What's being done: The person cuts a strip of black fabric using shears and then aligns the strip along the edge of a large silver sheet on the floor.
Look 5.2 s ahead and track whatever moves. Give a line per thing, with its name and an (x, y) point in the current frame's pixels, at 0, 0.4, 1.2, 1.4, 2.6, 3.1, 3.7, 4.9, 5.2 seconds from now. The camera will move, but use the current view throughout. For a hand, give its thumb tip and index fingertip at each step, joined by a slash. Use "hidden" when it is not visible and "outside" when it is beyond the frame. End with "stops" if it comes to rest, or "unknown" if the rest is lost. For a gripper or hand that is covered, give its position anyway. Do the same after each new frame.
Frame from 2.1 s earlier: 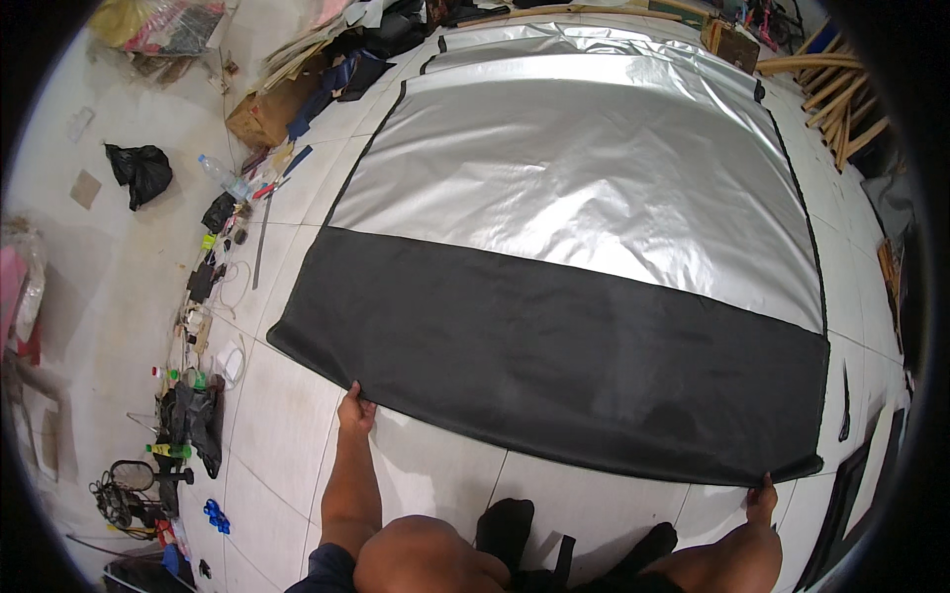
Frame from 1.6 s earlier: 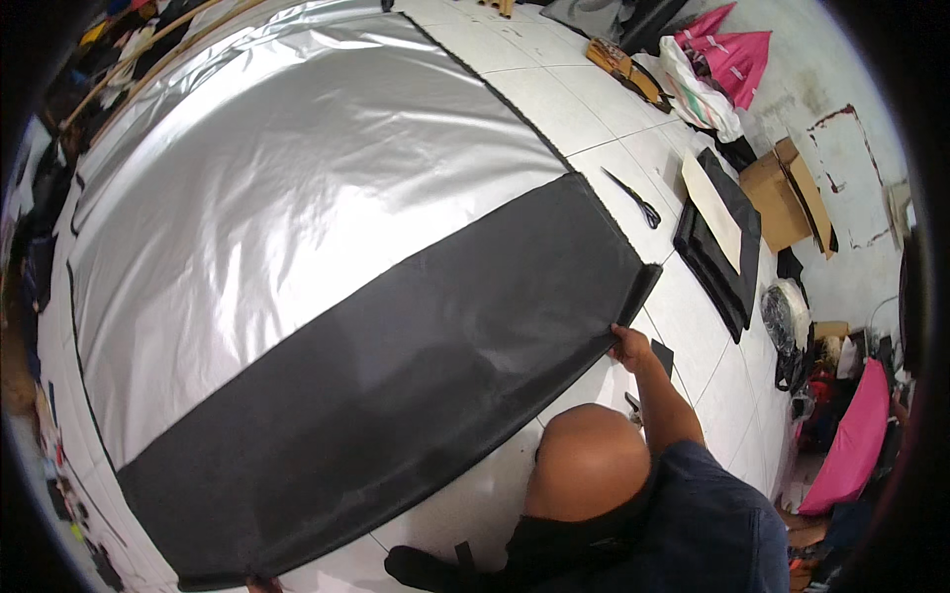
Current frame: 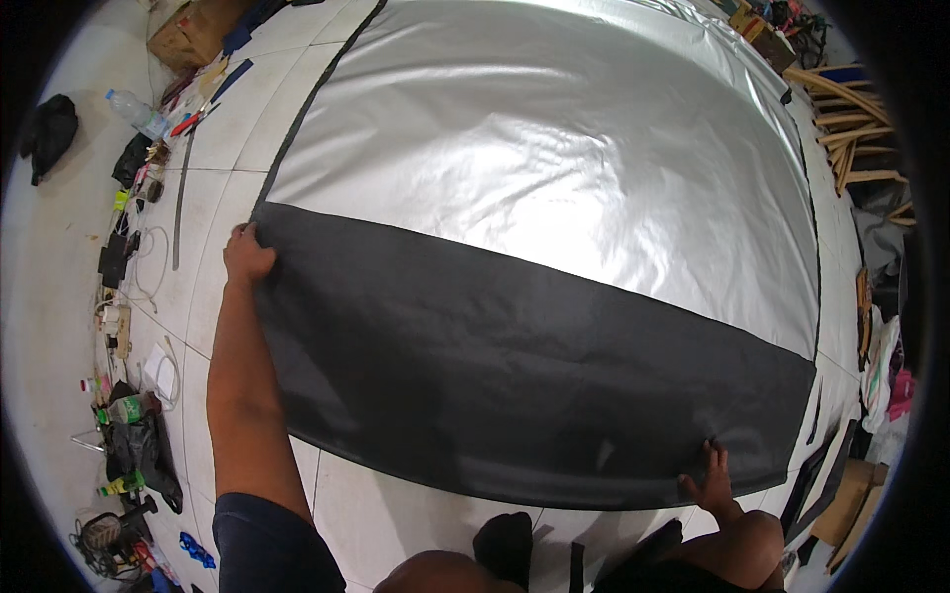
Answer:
large silver and black fabric sheet: (527, 368) (528, 368) (621, 397) (638, 399) (693, 385) (628, 335) (595, 308) (566, 366) (550, 363)
left hand: (267, 253)/(253, 228) (265, 253)/(251, 221) (304, 413)/(311, 398) (292, 397)/(300, 382) (249, 195)/(234, 187) (435, 393)/(414, 346) (441, 364)/(407, 325) (241, 364)/(251, 361) (247, 380)/(239, 380)
right hand: (684, 480)/(709, 443) (684, 480)/(710, 441) (740, 477)/(728, 483) (745, 471)/(737, 475) (827, 374)/(834, 375) (698, 457)/(727, 425) (707, 420)/(727, 386) (749, 463)/(743, 458) (753, 461)/(746, 463)

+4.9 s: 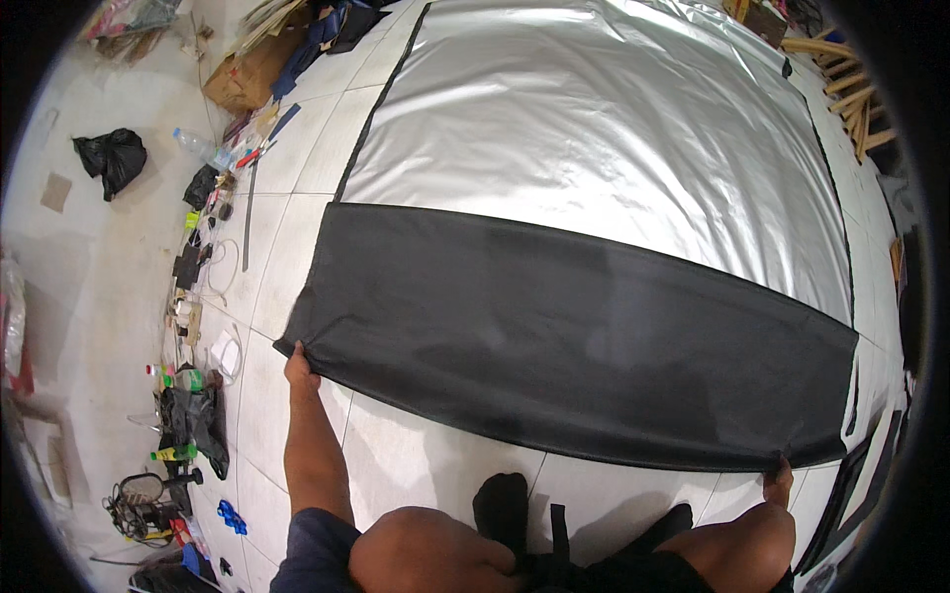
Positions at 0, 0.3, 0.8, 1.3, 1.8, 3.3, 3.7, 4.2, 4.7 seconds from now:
large silver and black fabric sheet: (572, 338) (557, 336) (538, 332) (532, 331) (531, 347) (655, 377) (701, 381) (737, 393) (723, 387)
left hand: (299, 339)/(307, 340) (302, 352)/(296, 355) (297, 356)/(292, 354) (295, 356)/(293, 360) (291, 365)/(295, 369) (328, 388)/(317, 372) (406, 312)/(393, 280) (650, 325)/(661, 290) (648, 335)/(662, 292)
right hand: (782, 453)/(777, 450) (787, 451)/(780, 455) (745, 310)/(744, 271) (724, 290)/(721, 280) (722, 307)/(721, 299) (710, 315)/(707, 304) (703, 322)/(709, 298) (768, 517)/(773, 533) (767, 534)/(765, 545)

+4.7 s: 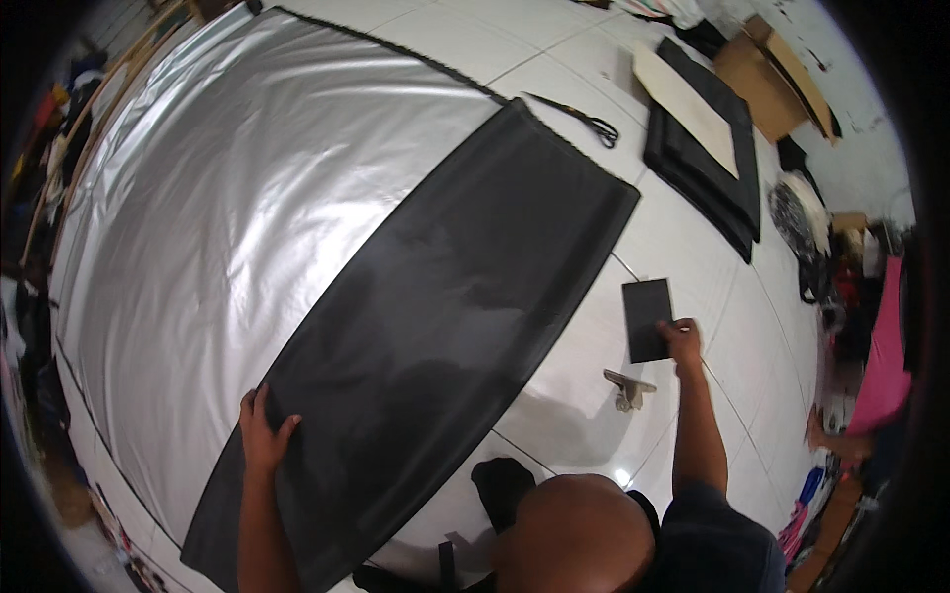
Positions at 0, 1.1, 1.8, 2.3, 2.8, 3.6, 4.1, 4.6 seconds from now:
large silver and black fabric sheet: (416, 334) (416, 335) (412, 344) (421, 332) (426, 339) (431, 323) (442, 320) (453, 309)
small black rectangular template: (647, 320) (430, 230) (511, 289) (513, 295) (661, 313) stops
left hand: (294, 421)/(263, 387) (294, 422)/(265, 385) (291, 420)/(264, 384) (292, 417)/(263, 381) (258, 389)/(254, 382) (255, 397)/(255, 394) stops
right hand: (658, 321)/(674, 324) (450, 230)/(464, 215) (539, 269)/(542, 266) (539, 283)/(546, 279) (675, 296)/(683, 290) (409, 210)/(403, 204) (549, 168)/(554, 160) (628, 212)/(635, 204)

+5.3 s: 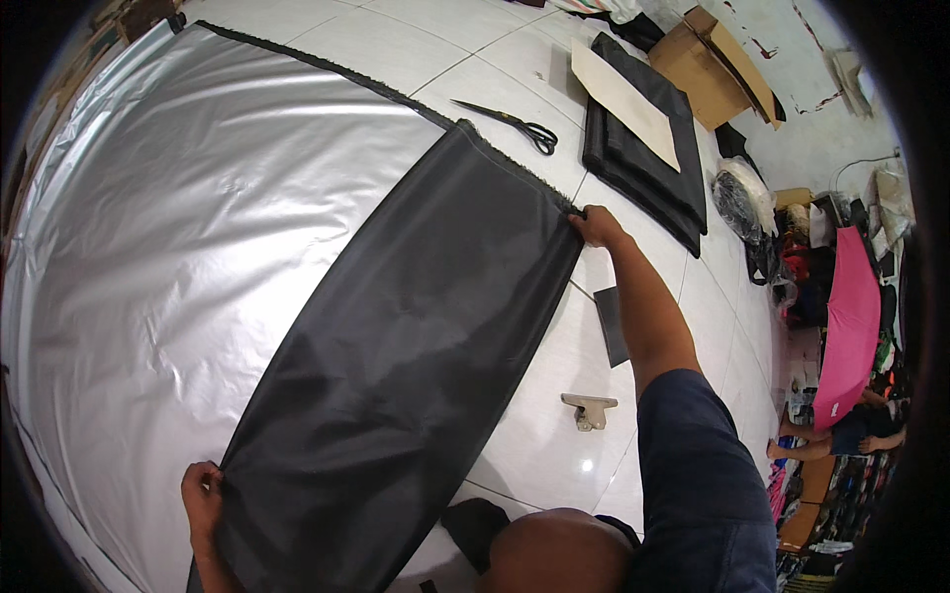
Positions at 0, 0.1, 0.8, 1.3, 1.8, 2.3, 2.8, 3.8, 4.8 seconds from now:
large silver and black fabric sheet: (393, 353) (389, 357) (377, 393) (323, 501) (284, 565) outside (275, 592) (286, 576) (326, 497)
left hand: (215, 478)/(212, 476) (217, 481)/(213, 480) (225, 479)/(220, 478) outside outside outside outside outside outside
right hand: (565, 218)/(582, 222) (566, 217)/(581, 223) (537, 309)/(543, 310) (543, 287)/(535, 287) (387, 257)/(369, 229) (216, 538)/(203, 525) (218, 538)/(212, 532) (226, 543)/(222, 536) (232, 499)/(226, 491)

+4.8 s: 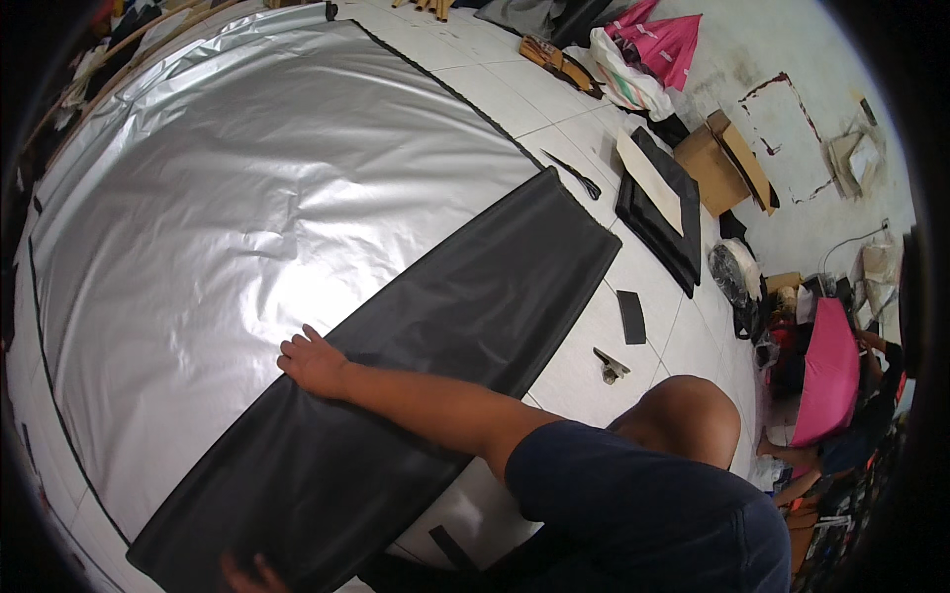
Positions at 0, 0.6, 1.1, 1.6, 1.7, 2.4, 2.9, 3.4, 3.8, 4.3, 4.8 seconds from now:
large silver and black fabric sheet: (393, 393) (422, 367) (409, 377) (412, 372) (409, 373) (406, 372) (395, 383) (397, 405) (427, 453) (333, 357) (324, 322)
large metal bulldog clip: (612, 365) (612, 365) (587, 387) (555, 380) (559, 374) (533, 366) (542, 366) (538, 374) (589, 389) (390, 240) (373, 198)
left hand: (265, 556)/(233, 550) (306, 525)/(275, 494) (302, 523)/(270, 486) (300, 524)/(269, 487) (300, 525)/(269, 487) (297, 525)/(264, 491) outside outside outside (167, 512)/(141, 509) (239, 481)/(207, 462)
right hand: (293, 374)/(287, 368) (608, 359)/(595, 328) (606, 391)/(609, 379) (575, 384)/(570, 396) (578, 379)/(570, 389) (561, 365)/(560, 380) (564, 317)/(564, 322) (593, 285)/(590, 287) (642, 254)/(633, 252) (499, 230)/(509, 199) (448, 324)/(443, 286)

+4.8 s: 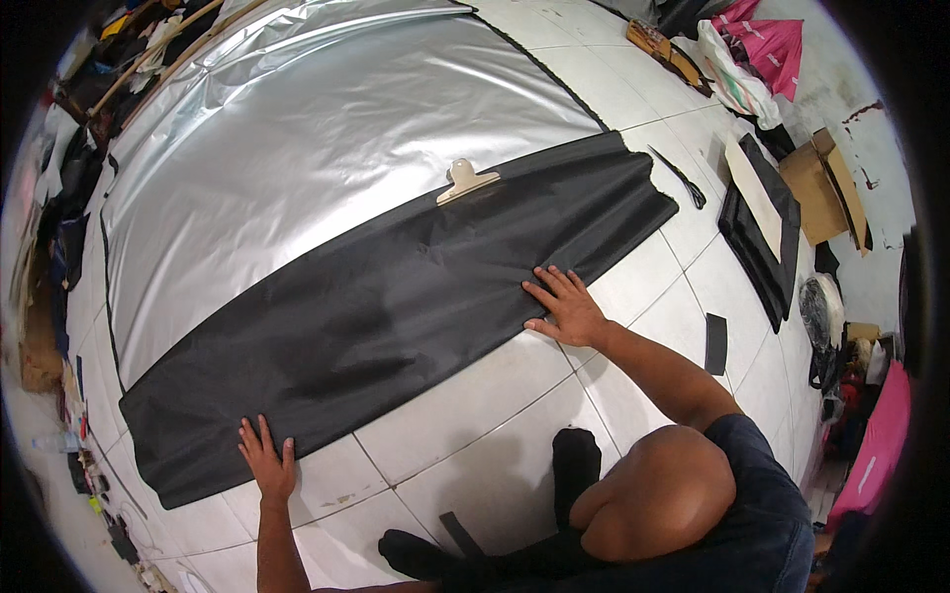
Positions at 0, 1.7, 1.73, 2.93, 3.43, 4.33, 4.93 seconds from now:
large silver and black fabric sheet: (401, 304) (507, 305) (509, 302) (541, 294) (561, 287) (570, 283) (568, 282)
large metal bulldog clip: (466, 181) (477, 232) (476, 234) (630, 408) stops
left hand: (288, 442)/(259, 419) (455, 393)/(440, 352) (475, 387)/(457, 347) (461, 331)/(448, 311) (419, 272)/(413, 242) (416, 267)/(415, 254) (411, 269)/(409, 256)
right hand: (530, 324)/(531, 283) (483, 242)/(488, 214) (474, 241)/(479, 213) (631, 350)/(640, 339) (544, 280)/(544, 238) (681, 279)/(686, 274) (680, 279)/(685, 273)

